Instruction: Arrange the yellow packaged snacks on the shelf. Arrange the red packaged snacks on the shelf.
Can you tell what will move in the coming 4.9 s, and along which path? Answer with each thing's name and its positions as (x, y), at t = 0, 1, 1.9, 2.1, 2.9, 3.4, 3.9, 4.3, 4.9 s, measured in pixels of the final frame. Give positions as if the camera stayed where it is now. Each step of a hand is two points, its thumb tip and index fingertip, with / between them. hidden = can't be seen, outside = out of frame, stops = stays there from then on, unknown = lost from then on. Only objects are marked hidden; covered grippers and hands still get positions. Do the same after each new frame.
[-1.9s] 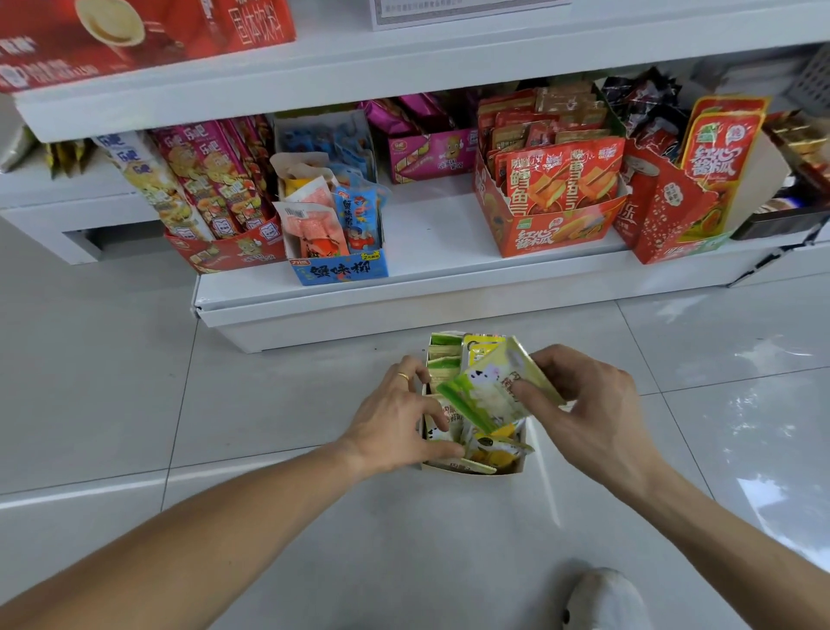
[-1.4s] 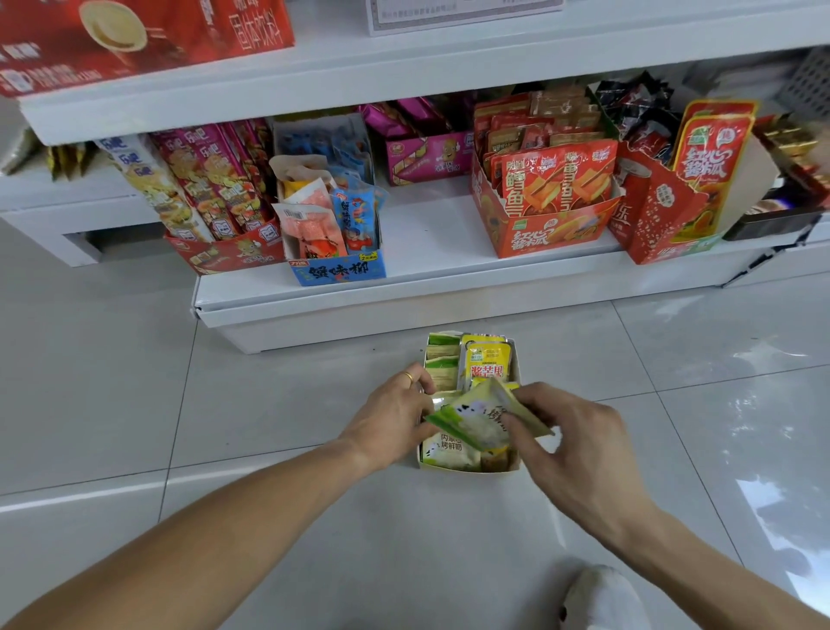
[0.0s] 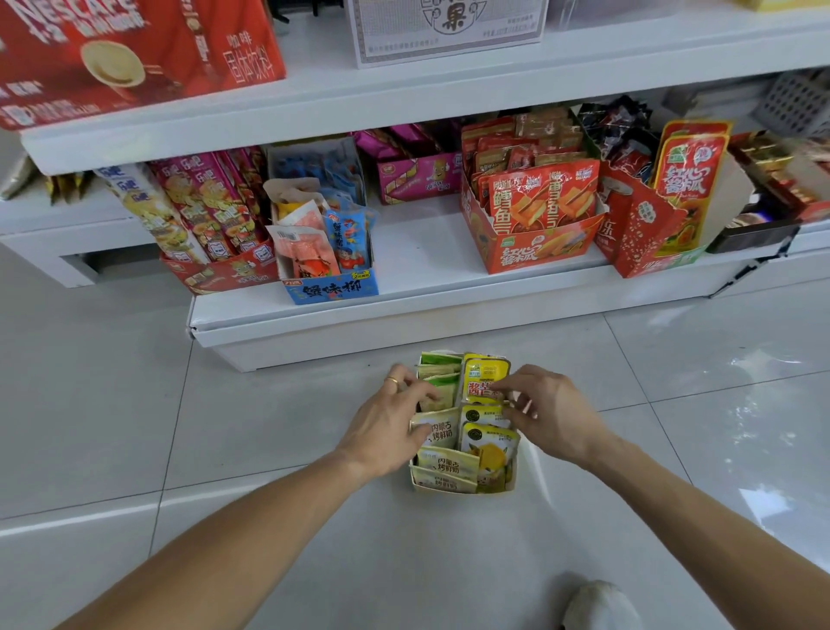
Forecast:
yellow cardboard snack box: (464, 426) (428, 288) (432, 243) (425, 227) stops
red cardboard snack box: (532, 197) (532, 197) (532, 197) (532, 197) (536, 202) (551, 247) (539, 386) (516, 404) (521, 401)
red snack packet: hidden hidden hidden hidden hidden hidden (600, 427) (600, 427) (576, 438)
left hand: (433, 425)/(437, 398) (366, 278)/(375, 294) (422, 294)/(403, 258) (397, 256)/(381, 271) (528, 209)/(513, 256) (522, 266)/(518, 294) (502, 427)/(502, 401) (485, 441)/(474, 418) (481, 429)/(486, 416)
right hand: (508, 408)/(490, 386) (516, 278)/(490, 254) (476, 267)/(479, 242) (470, 242)/(479, 244) (567, 207)/(565, 236) (605, 299)/(593, 296) (574, 460)/(582, 435) (547, 458)/(564, 452) (568, 445)/(565, 426)

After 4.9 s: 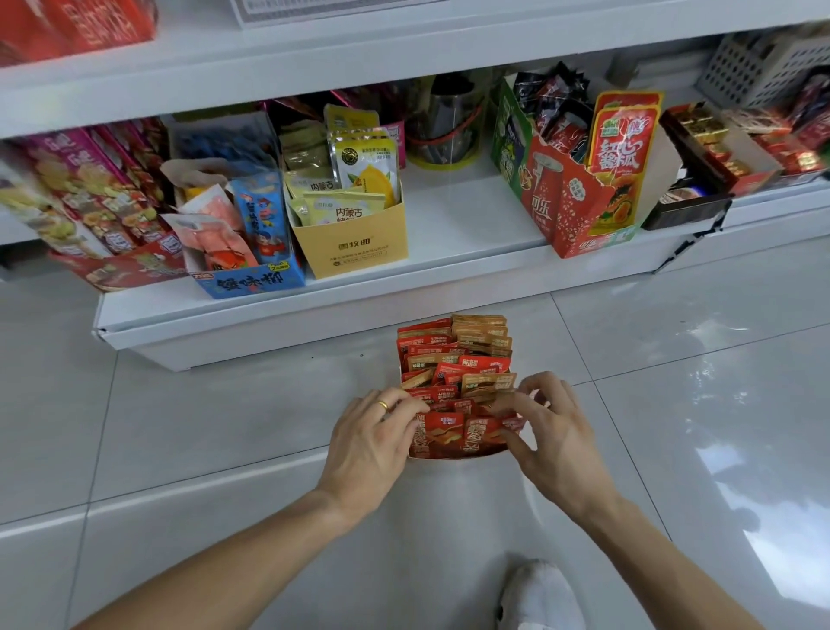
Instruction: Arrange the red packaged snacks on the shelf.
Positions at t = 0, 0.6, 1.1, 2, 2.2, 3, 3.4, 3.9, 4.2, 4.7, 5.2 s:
red snack packet: (490, 433) (511, 387) (438, 425) hidden hidden hidden hidden hidden hidden hidden hidden
red snack packet: hidden hidden hidden (473, 377) (511, 354) (453, 407) (440, 418) hidden hidden hidden hidden
red snack packet: hidden hidden hidden hidden hidden hidden (475, 366) (469, 368) (450, 381) (448, 338) (471, 366)
left hand: (417, 421)/(422, 407) (425, 424)/(423, 407) (423, 429)/(422, 393) (425, 435)/(416, 406) (424, 426)/(414, 395) (439, 399)/(436, 382) (423, 429)/(422, 415) (444, 435)/(428, 379) (440, 447)/(441, 410) (437, 435)/(426, 385) (469, 399)/(439, 340)
right hand: (505, 431)/(500, 413) (545, 390)/(546, 363) (449, 441)/(444, 415) (500, 380)/(510, 373) (523, 390)/(529, 360) (491, 412)/(503, 375) (466, 440)/(467, 436) (481, 367)/(479, 355) (462, 376)/(454, 358) (472, 320)/(477, 318) (481, 317)/(479, 324)

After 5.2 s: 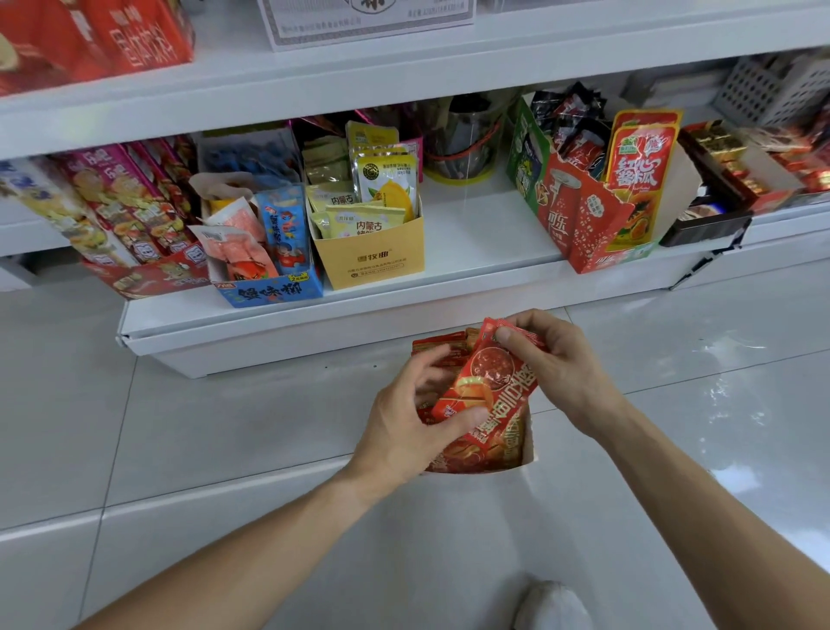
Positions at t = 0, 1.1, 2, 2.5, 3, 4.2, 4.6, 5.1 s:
red snack packet: (488, 381) (463, 373) (448, 429) hidden hidden hidden hidden hidden
bunch of gold snack packets: hidden hidden (500, 414) (500, 414) (502, 420) (561, 348) (500, 371) (526, 410)
gold snack packet: hidden hidden (442, 391) (444, 395) (444, 394) (427, 336) (451, 354) hidden
left hand: (486, 414)/(456, 353) (464, 397)/(452, 378) (436, 416)/(428, 402) (433, 395)/(423, 412) (432, 400)/(431, 403) (434, 373)/(421, 345) (493, 416)/(478, 348) (527, 426)/(513, 386)
right hand: (499, 332)/(497, 339) (484, 398)/(490, 371) (463, 454)/(447, 433) (515, 406)/(516, 390) (513, 411)/(507, 385) (589, 366)/(582, 351) (505, 414)/(514, 375) (540, 424)/(534, 347)

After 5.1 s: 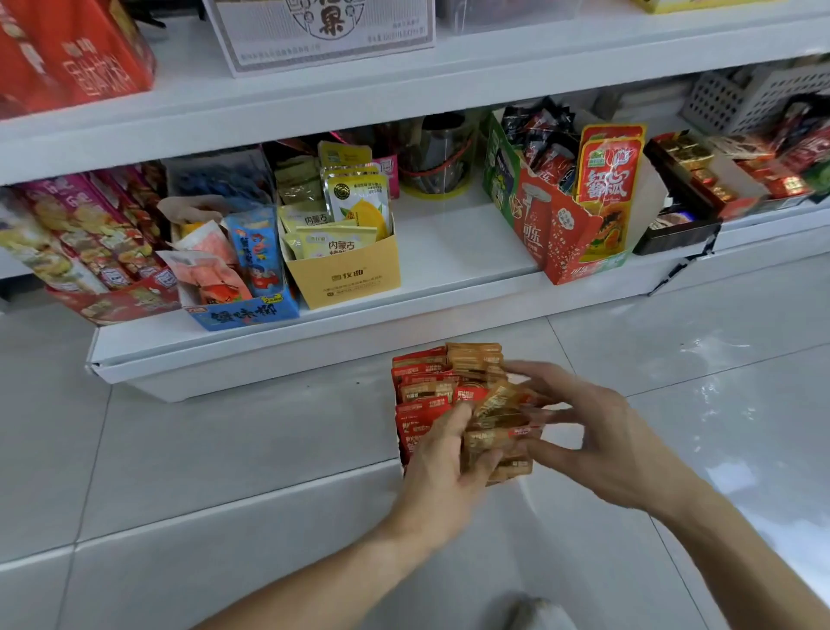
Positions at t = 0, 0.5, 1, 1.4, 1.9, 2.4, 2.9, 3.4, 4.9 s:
bunch of gold snack packets: (501, 429) (519, 411) (520, 413) (529, 465) (517, 452) (528, 411) (520, 428) (520, 422) (491, 442)
red snack packet: hidden hidden hidden (476, 403) (476, 403) (476, 403) (475, 404) (464, 372) hidden
left hand: (506, 442)/(492, 402) (474, 519)/(451, 405) (471, 463)/(442, 397) (528, 486)/(503, 438) (515, 462)/(502, 426) (469, 394)/(473, 375) (481, 399)/(479, 391) (455, 349)/(450, 341) (459, 466)/(458, 399)
right hand: (518, 441)/(509, 363) (536, 402)/(536, 373) (539, 402)/(538, 376) (548, 458)/(544, 424) (519, 457)/(526, 412) (521, 417)/(529, 386) (513, 447)/(526, 406) (517, 441)/(527, 403) (500, 458)/(488, 419)

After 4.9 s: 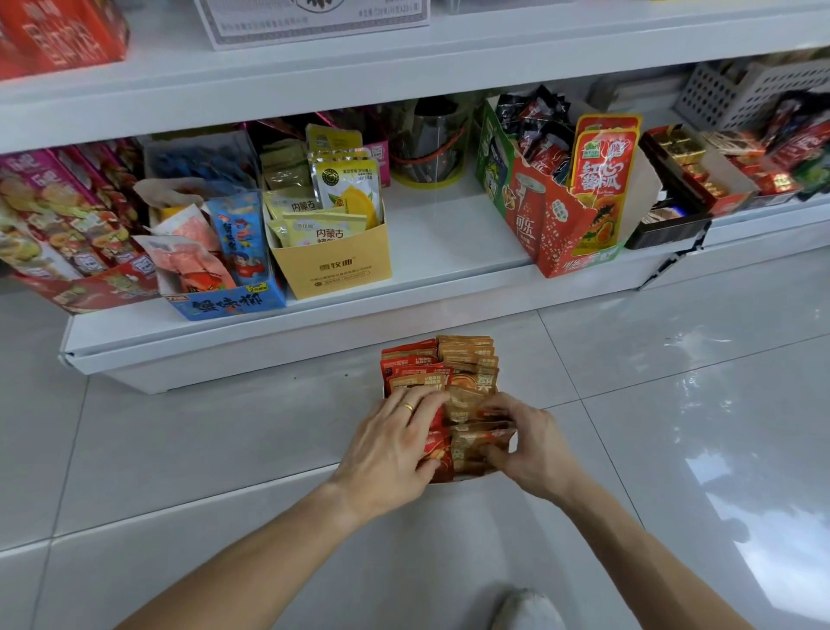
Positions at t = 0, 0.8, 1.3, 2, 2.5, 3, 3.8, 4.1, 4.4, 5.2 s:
gold snack packet: hidden (463, 387) (468, 394) (477, 414) (492, 414) (471, 438) hidden hidden hidden hidden
gold snack packet: hidden hidden hidden hidden hidden hidden hidden hidden (447, 347) (480, 345)
left hand: (448, 459)/(447, 392) (462, 433)/(457, 397) (469, 380)/(470, 368) (469, 397)/(458, 378) (443, 460)/(430, 405) (428, 452)/(435, 413) (409, 404)/(401, 373) (396, 403)/(395, 373) (418, 371)/(397, 335) (438, 373)/(419, 352)
right hand: (488, 451)/(477, 412) (477, 389)/(466, 388) (497, 434)/(495, 427) (489, 414)/(500, 363) (511, 416)/(501, 403) (480, 432)/(474, 416) (457, 381)/(459, 370) (436, 387)/(432, 384) (487, 326)/(487, 321) (509, 363)/(518, 320)

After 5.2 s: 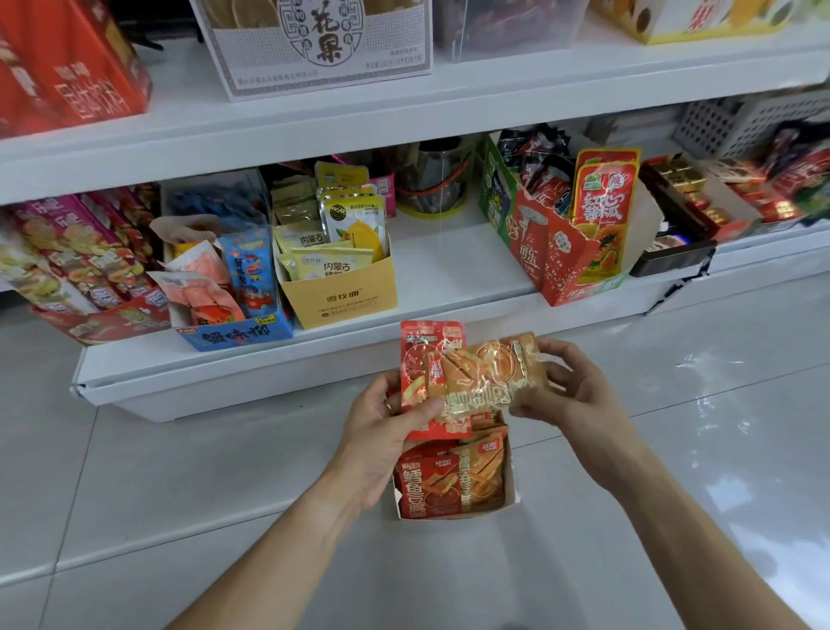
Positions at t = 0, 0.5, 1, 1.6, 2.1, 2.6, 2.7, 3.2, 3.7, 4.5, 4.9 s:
gold snack packet: (486, 377) (490, 424) (498, 413) (480, 469) hidden hidden hidden hidden hidden hidden hidden
red snack packet: (429, 370) (417, 384) (401, 389) (397, 397) (433, 387) (426, 483) (421, 482) hidden hidden hidden hidden
red snack packet: hidden hidden hidden hidden hidden (426, 409) (426, 409) (426, 405) (422, 406) (448, 400) (434, 446)
left hand: (444, 405)/(425, 383) (439, 404)/(411, 383) (409, 383)/(390, 374) (384, 395)/(386, 391) (422, 400)/(420, 391) (378, 427)/(377, 421) (386, 434)/(387, 428) (452, 474)/(409, 403) (462, 534)/(410, 414) (419, 399)/(415, 389) (434, 451)/(423, 430)
right hand: (515, 394)/(524, 351) (495, 439)/(494, 392) (509, 429)/(518, 401) (496, 489)/(492, 464) (450, 414)/(458, 390) (454, 480)/(443, 467) (440, 500)/(429, 488) (446, 411)/(435, 387) (442, 388)/(444, 384) (480, 421)/(497, 387) (450, 478)/(459, 456)

